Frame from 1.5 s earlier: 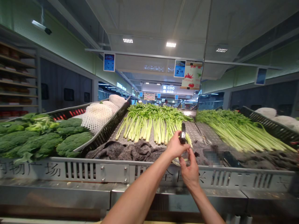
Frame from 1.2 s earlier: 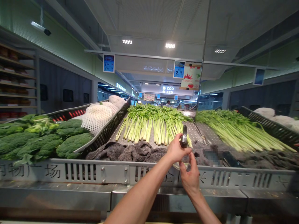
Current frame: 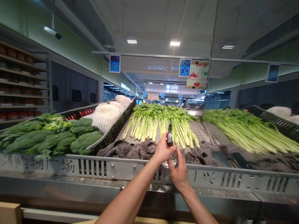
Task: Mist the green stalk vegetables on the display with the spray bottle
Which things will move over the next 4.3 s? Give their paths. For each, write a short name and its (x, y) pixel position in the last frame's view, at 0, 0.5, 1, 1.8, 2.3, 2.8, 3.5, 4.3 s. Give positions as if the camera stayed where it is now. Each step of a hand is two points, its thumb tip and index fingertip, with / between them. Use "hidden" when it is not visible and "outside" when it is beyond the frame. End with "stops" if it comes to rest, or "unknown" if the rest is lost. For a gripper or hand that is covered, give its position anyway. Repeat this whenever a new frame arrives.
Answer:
clear spray bottle with black trigger head: (169, 147) (160, 146) (153, 145) (151, 144) (160, 142) (167, 142) (179, 144) (192, 148)
left hand: (177, 147)/(171, 136) (166, 145)/(161, 135) (158, 143)/(152, 133) (156, 141)/(149, 131) (163, 141)/(159, 131) (171, 141)/(166, 130) (183, 143)/(178, 131) (196, 148)/(192, 135)
right hand: (169, 160)/(176, 148) (160, 159)/(166, 146) (153, 159)/(158, 145) (152, 156)/(156, 143) (160, 154)/(165, 143) (168, 154)/(173, 143) (178, 156)/(184, 145) (190, 161)/(197, 151)

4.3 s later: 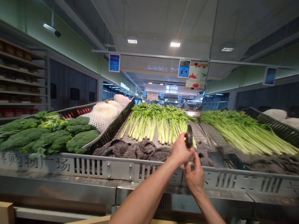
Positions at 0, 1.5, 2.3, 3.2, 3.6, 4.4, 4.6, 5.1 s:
clear spray bottle with black trigger head: (188, 149) (180, 139) (163, 136) (151, 135) (147, 136) (151, 141) (156, 144) (168, 148)
left hand: (192, 148)/(188, 135) (185, 138)/(181, 128) (167, 135)/(164, 125) (155, 133)/(151, 123) (151, 133)/(147, 124) (156, 137)/(150, 128) (157, 138)/(155, 131) (170, 152)/(163, 137)
right hand: (186, 162)/(193, 151) (179, 150)/(186, 141) (164, 148)/(170, 137) (151, 146)/(157, 135) (148, 147)/(153, 135) (153, 141)/(156, 132) (151, 138)/(153, 131) (168, 137)/(166, 136)

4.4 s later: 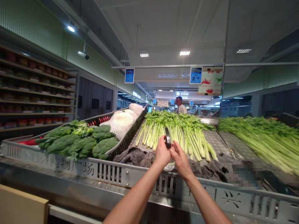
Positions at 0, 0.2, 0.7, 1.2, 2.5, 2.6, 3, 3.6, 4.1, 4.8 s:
clear spray bottle with black trigger head: (169, 150) (174, 154) (187, 158) (198, 158) (205, 162) (206, 162) (206, 162) (203, 159) stops
left hand: (173, 146)/(166, 136) (174, 148)/(171, 140) (189, 163)/(179, 147) (202, 175)/(196, 156) (208, 182)/(201, 162) (208, 182)/(202, 162) (207, 181)/(201, 163) (206, 179)/(200, 162) (204, 175)/(196, 158) (205, 177)/(195, 161)
right hand: (171, 151)/(173, 140) (169, 147)/(169, 139) (187, 147)/(183, 146) (200, 144)/(195, 146) (204, 150)/(203, 146) (204, 149)/(204, 146) (203, 149)/(203, 146) (201, 149)/(201, 145) (199, 144)/(199, 143) (198, 146)/(198, 143)

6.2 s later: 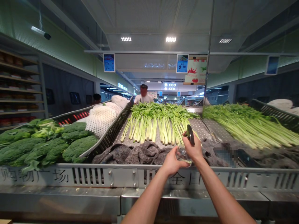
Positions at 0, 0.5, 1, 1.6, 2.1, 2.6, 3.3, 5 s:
clear spray bottle with black trigger head: (187, 147) (188, 149) (190, 150) (184, 145) (183, 147) (173, 147) (164, 148) (153, 144)
left hand: (190, 167)/(182, 148) (191, 168)/(182, 149) (191, 170)/(183, 149) (188, 164)/(180, 147) (188, 164)/(180, 149) (177, 164)/(169, 149) (167, 163)/(160, 148) (156, 159)/(150, 144)
right hand: (184, 137)/(184, 134) (186, 138)/(186, 135) (187, 138)/(187, 135) (182, 135)/(181, 133) (181, 135)/(180, 133) (172, 135)/(171, 133) (162, 136)/(162, 134) (151, 132)/(151, 129)

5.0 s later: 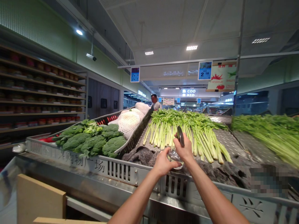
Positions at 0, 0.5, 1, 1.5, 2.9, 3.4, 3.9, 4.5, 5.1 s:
clear spray bottle with black trigger head: (177, 150) (173, 151) (171, 157) (176, 157) (194, 159) (205, 163) (214, 167) (224, 170) (237, 174)
left hand: (180, 165)/(173, 150) (176, 166)/(171, 152) (176, 173)/(169, 159) (181, 175)/(172, 158) (201, 178)/(186, 159) (213, 184)/(197, 165) (225, 189)/(205, 167) (238, 193)/(213, 168) (252, 199)/(224, 171)
right hand: (175, 138)/(175, 136) (171, 138)/(170, 137) (168, 143)/(166, 143) (172, 144)/(171, 142) (190, 144)/(188, 142) (200, 147)/(199, 146) (209, 148)/(208, 147) (220, 151)/(218, 150) (231, 154)/(229, 153)

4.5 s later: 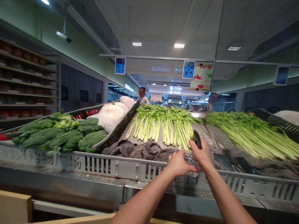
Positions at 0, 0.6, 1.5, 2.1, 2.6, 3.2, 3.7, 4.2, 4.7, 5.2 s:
clear spray bottle with black trigger head: (193, 156) (202, 158) (201, 147) (195, 142) (188, 141) (178, 140) (170, 137) (164, 138) (159, 139) (155, 144)
left hand: (200, 172)/(186, 155) (209, 175)/(193, 157) (207, 161)/(192, 144) (201, 157)/(187, 140) (193, 155)/(180, 139) (182, 153)/(170, 138) (175, 150)/(165, 139) (169, 150)/(160, 139) (164, 152)/(155, 142) (160, 156)/(151, 147)
right hand: (191, 140)/(190, 140) (199, 143)/(198, 142) (200, 133)/(200, 132) (194, 129)/(193, 128) (185, 128)/(185, 128) (175, 127)/(175, 128) (167, 125)/(167, 125) (162, 126)/(163, 125) (157, 127)/(157, 127) (152, 131)/(152, 132)

